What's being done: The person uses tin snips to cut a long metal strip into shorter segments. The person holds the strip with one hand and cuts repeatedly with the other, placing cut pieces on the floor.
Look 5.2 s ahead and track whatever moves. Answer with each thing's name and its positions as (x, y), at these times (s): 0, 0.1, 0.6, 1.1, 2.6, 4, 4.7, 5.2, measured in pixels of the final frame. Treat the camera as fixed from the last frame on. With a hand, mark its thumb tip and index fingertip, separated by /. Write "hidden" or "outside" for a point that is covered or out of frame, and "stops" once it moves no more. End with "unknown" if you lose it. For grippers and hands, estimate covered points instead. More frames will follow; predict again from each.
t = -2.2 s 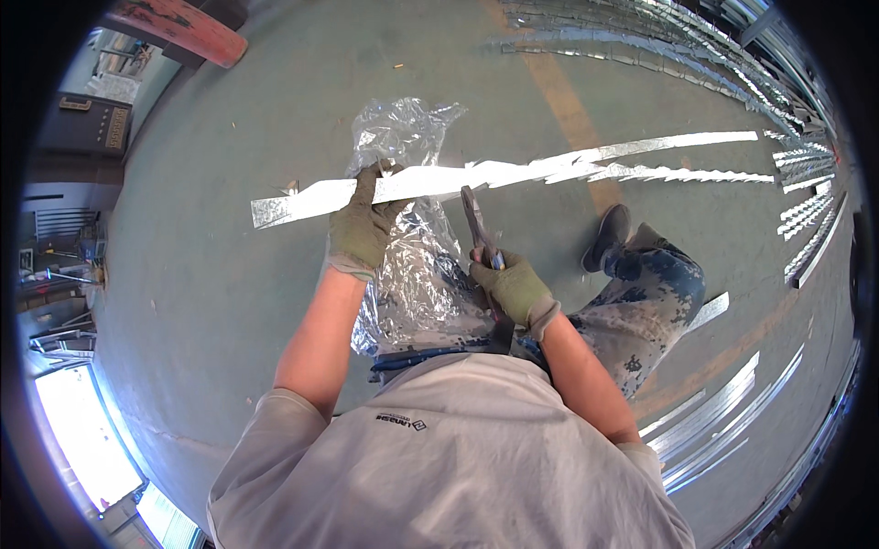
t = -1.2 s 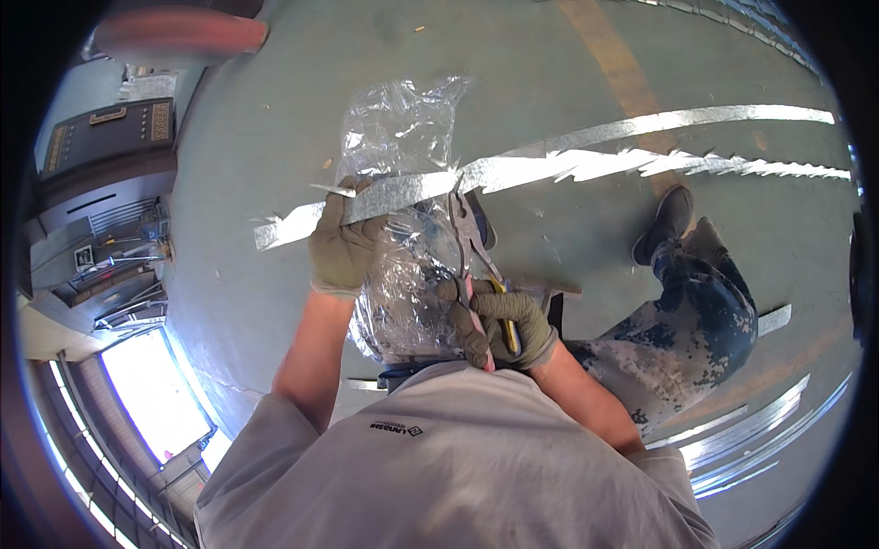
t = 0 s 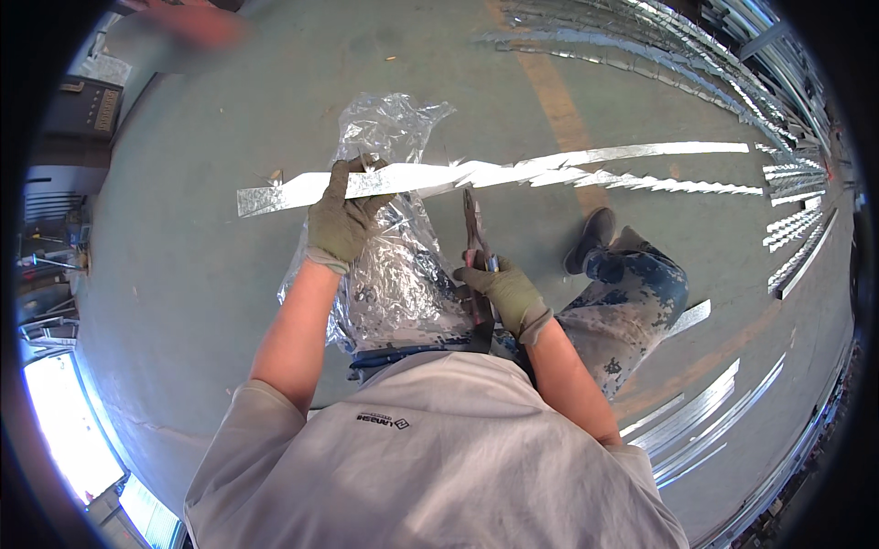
long twisted metal strip: (481, 174) (482, 172) (471, 173) (471, 173) (522, 172) (524, 182) (514, 178) (515, 177)
tin snips: (477, 240) (484, 236) (488, 231) (485, 230) (475, 227) (517, 227) (467, 239) (459, 237)
left hand: (338, 165)/(369, 160) (341, 163)/(370, 160) (347, 164)/(375, 158) (381, 181)/(387, 158) (341, 160)/(370, 151) (367, 152)/(402, 151) stops
right hand: (466, 270)/(465, 268) (474, 263)/(484, 253) (488, 264)/(511, 232) (484, 260)/(498, 235) (472, 269)/(492, 251) (518, 259)/(524, 239) (456, 270)/(460, 271) (448, 263)/(449, 265)

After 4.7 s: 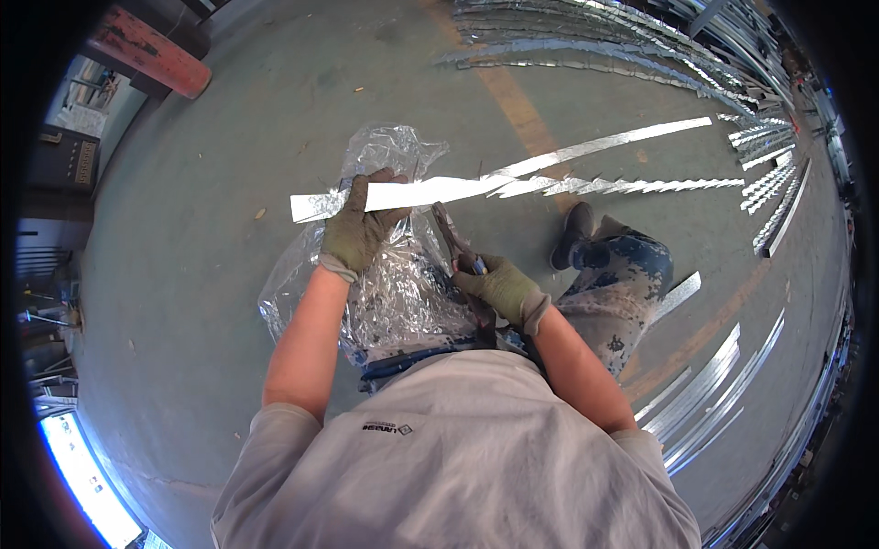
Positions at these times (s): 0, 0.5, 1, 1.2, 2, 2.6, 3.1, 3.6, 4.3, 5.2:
tin snips: (459, 247) (451, 247) (447, 249) (446, 250) (443, 251) (451, 255) (454, 259) (434, 255) stops
left hand: (355, 178)/(387, 174) (354, 180)/(386, 175) (353, 180)/(386, 174) (352, 181)/(384, 174) (351, 183)/(381, 175) (346, 192)/(374, 180) (353, 185)/(382, 177) (349, 189)/(369, 167) (377, 191)/(389, 178) (346, 180)/(385, 176)
right hand: (453, 277)/(456, 279) (444, 272)/(445, 275) (435, 278)/(435, 277) (434, 278)/(434, 278) (432, 280)/(435, 286) (459, 276)/(424, 277) (449, 280)/(433, 282) (422, 284)/(429, 288) (421, 283)/(426, 286) (421, 275)/(416, 295)

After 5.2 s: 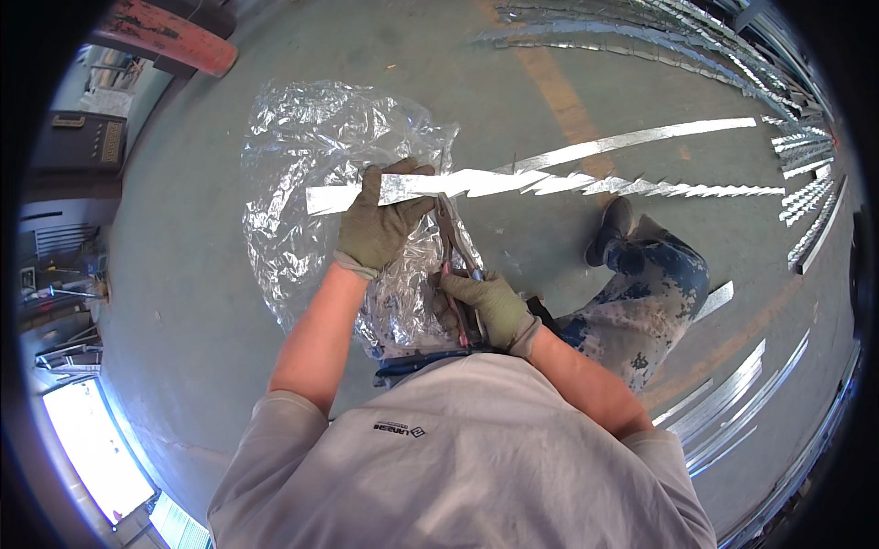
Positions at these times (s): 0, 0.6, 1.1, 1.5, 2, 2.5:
tin snips: (456, 254) (461, 255) (487, 243) (488, 235) (485, 239) (475, 243)
left hand: (367, 169)/(410, 164) (372, 179)/(406, 167) (380, 170)/(419, 166) (391, 171)/(420, 162) (392, 168)/(428, 161) (383, 170)/(420, 162)
right hand: (443, 273)/(437, 293) (460, 275)/(435, 280) (476, 277)/(488, 265) (489, 268)/(517, 239) (479, 282)/(507, 247) (462, 285)/(477, 255)

